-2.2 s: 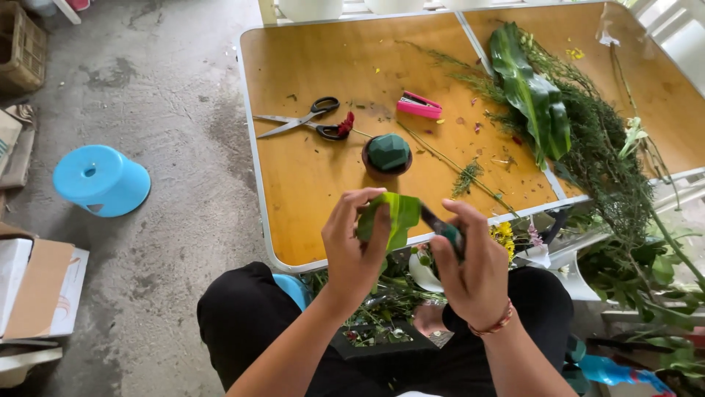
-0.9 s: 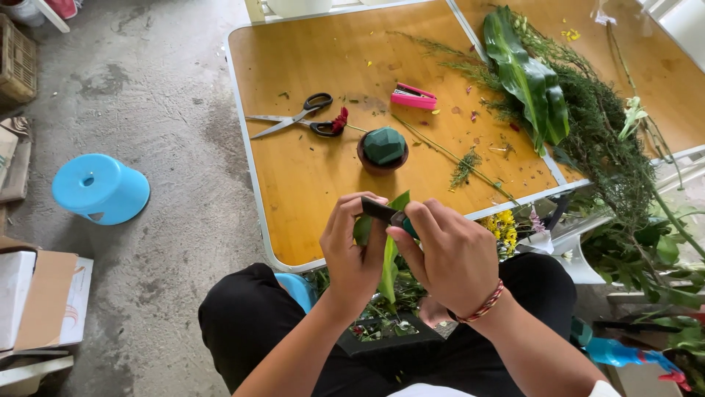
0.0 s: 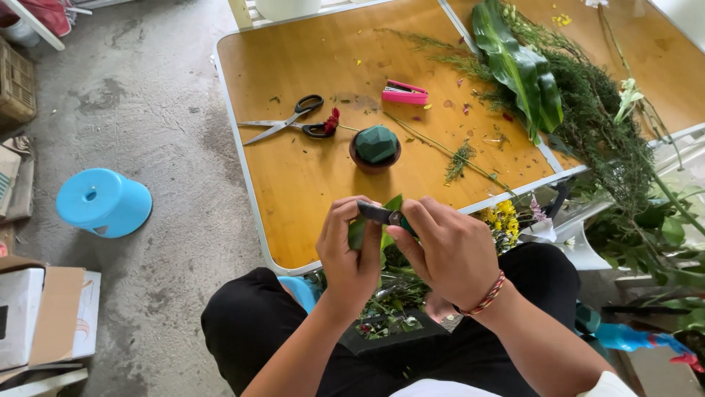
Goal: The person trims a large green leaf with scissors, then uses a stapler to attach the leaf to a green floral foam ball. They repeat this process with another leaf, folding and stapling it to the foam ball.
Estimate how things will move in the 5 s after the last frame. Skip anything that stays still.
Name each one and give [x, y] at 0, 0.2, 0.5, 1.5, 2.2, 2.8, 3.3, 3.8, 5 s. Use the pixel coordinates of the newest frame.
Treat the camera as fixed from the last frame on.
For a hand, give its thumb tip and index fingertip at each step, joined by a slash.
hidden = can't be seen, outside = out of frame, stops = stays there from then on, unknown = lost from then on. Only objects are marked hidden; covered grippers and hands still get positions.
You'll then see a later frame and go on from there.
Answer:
green leaf with yellow stripe: [382, 232] [383, 236] [384, 236] [387, 237] [383, 233] [368, 233] [375, 220] [369, 227] [374, 229]
green-handled utility knife: [398, 219] [398, 221] [400, 221] [411, 218] [407, 224] [425, 242] [420, 239] [395, 220] [403, 222]
left hand: [373, 215]/[374, 209] [372, 214]/[373, 209] [369, 216]/[372, 213] [367, 220]/[366, 216] [355, 221]/[353, 220] [356, 198]/[352, 195] [369, 206]/[367, 203] [374, 210]/[377, 204] [379, 213]/[381, 209]
right hand: [393, 231]/[403, 218] [394, 231]/[403, 217] [396, 232]/[404, 217] [411, 228]/[409, 218] [414, 228]/[395, 230] [397, 249]/[395, 241] [408, 240]/[400, 233] [391, 233]/[396, 208] [401, 233]/[403, 216]

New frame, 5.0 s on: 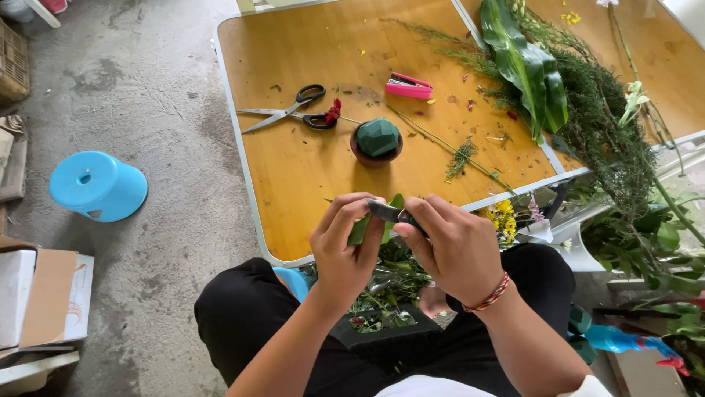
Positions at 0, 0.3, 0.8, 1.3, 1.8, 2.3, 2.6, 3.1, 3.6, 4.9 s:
green leaf with yellow stripe: [374, 224] [376, 224] [378, 228] [384, 229] [399, 218] [384, 192] [385, 209] [369, 217] [358, 210] [355, 207]
green-handled utility knife: [403, 217] [406, 217] [405, 218] [435, 223] [446, 230] [444, 243] [452, 230] [431, 239] [400, 241] [392, 234]
left hand: [380, 208]/[382, 203] [381, 208]/[384, 205] [381, 211]/[384, 207] [374, 205]/[371, 200] [318, 204]/[344, 212] [389, 205]/[392, 215] [390, 210]/[391, 203] [376, 197]/[372, 177] [382, 197]/[368, 184] [383, 201]/[368, 191]
right hand: [401, 228]/[404, 211] [404, 226]/[407, 210] [403, 229]/[403, 213] [397, 246]/[407, 215] [414, 218]/[421, 233] [405, 234]/[414, 219] [416, 224]/[419, 224] [438, 213]/[425, 210] [408, 212]/[383, 219] [400, 213]/[373, 223]

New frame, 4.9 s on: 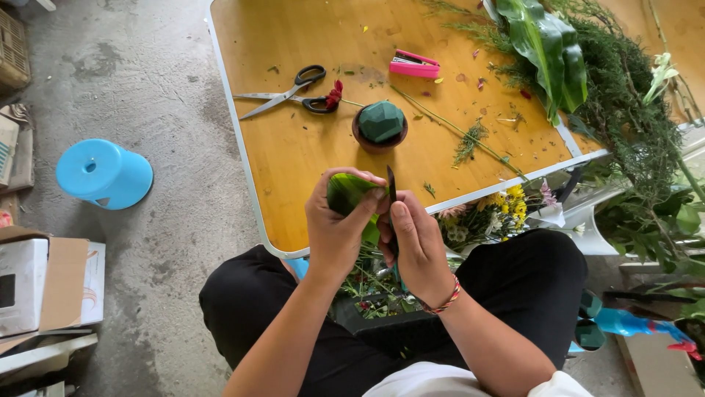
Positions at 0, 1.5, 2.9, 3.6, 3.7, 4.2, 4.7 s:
green leaf with yellow stripe: [355, 198] [357, 199] [375, 196] [373, 196] [374, 196] [358, 194] [361, 201]
green-handled utility knife: [394, 226] [388, 218] [383, 253] [379, 258] [380, 258] [401, 247] [424, 228]
left hand: [384, 191]/[368, 182] [382, 189]/[364, 186] [382, 182]/[358, 182] [381, 181]/[357, 180] [381, 181]/[357, 181] [345, 164]/[331, 161] [364, 206]/[326, 124]
right hand: [402, 203]/[374, 214] [398, 209]/[373, 223] [385, 213]/[360, 234] [378, 218]/[353, 239] [378, 218]/[355, 240] [361, 247]/[379, 227] [394, 231]/[389, 225]

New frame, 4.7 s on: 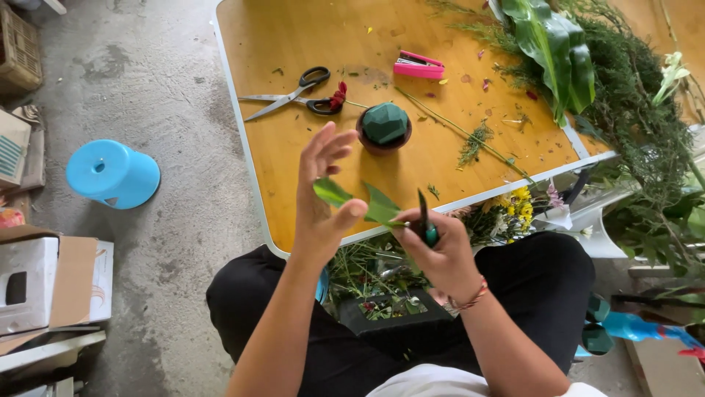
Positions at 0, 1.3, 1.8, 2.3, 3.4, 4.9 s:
green leaf with yellow stripe: [363, 202] [354, 198] [357, 200] [369, 197] [382, 198] [329, 166]
green-handled utility knife: [427, 229] [391, 202] [392, 204] [392, 233] [378, 263] [326, 179]
left hand: [366, 208]/[329, 125] [379, 184]/[379, 179] [381, 185]/[381, 180] [377, 180]/[377, 178] [367, 171]/[363, 170] [307, 163]/[289, 144]
right hand: [397, 232]/[392, 226] [398, 194]/[372, 205] [400, 199]/[376, 212] [397, 202]/[373, 218] [374, 219]/[350, 241] [339, 194]/[338, 186]

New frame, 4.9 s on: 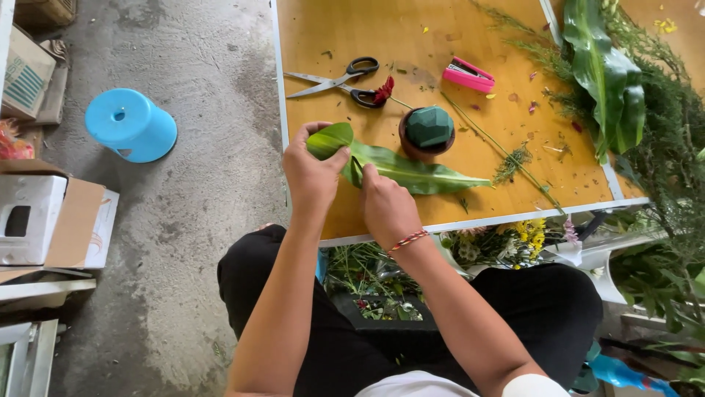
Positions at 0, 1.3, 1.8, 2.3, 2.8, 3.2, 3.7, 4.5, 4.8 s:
green leaf with yellow stripe: [369, 160] [357, 157] [340, 148] [333, 147] [335, 148] [338, 149] [344, 151] [359, 153] [334, 134]
green-handled utility knife: [359, 172] [381, 205] [357, 142] [356, 143] [362, 163] [383, 171] [406, 175] [418, 203] [421, 243]
left hand: [347, 153]/[333, 130] [336, 141]/[312, 123] [342, 144]/[318, 121] [342, 148]/[314, 130] [338, 146]/[309, 132] [339, 149]/[312, 134] [363, 151]/[340, 131] [385, 165]/[357, 126] [362, 150]/[330, 115]
right hand: [370, 190]/[369, 182] [387, 217]/[397, 221] [362, 157]/[363, 155] [359, 154]/[360, 152] [370, 176]/[373, 175] [373, 180]/[380, 172] [379, 167]/[377, 156] [377, 197]/[388, 178] [386, 260]/[391, 238]

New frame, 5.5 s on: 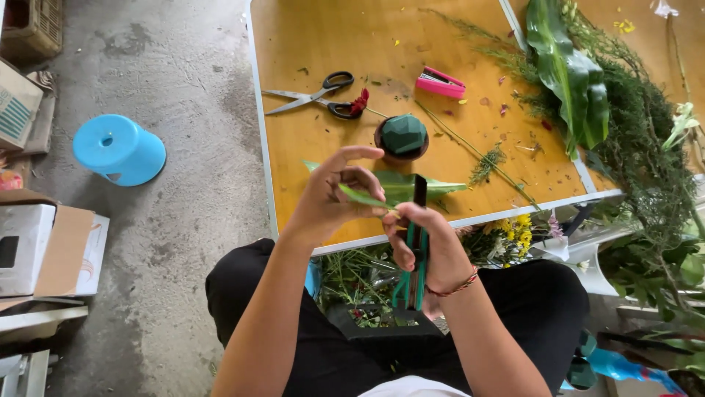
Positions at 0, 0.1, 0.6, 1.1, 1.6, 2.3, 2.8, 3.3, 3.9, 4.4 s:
green leaf with yellow stripe: [361, 197] [361, 202] [393, 164] [398, 159] [383, 152] [372, 155] [397, 66] [401, 87] [393, 72] [400, 101]
green-handled utility knife: [416, 240] [415, 242] [428, 226] [416, 235] [421, 231] [446, 224] [352, 281] [359, 264] [359, 258] [487, 159]
left hand: [390, 215]/[380, 150] [388, 219]/[384, 157] [403, 182]/[395, 170] [408, 170]/[398, 163] [392, 165]/[381, 154] [383, 161]/[371, 162] [401, 81]/[397, 69] [406, 99]/[400, 94] [401, 84]/[394, 75] [398, 109]/[382, 83]
right hand: [409, 209]/[390, 218] [401, 215]/[390, 224] [411, 195]/[405, 198] [419, 193]/[397, 183] [429, 192]/[404, 179] [453, 196]/[434, 177] [365, 267]/[349, 281] [373, 256]/[357, 271] [371, 257]/[356, 269] [479, 169]/[486, 166]

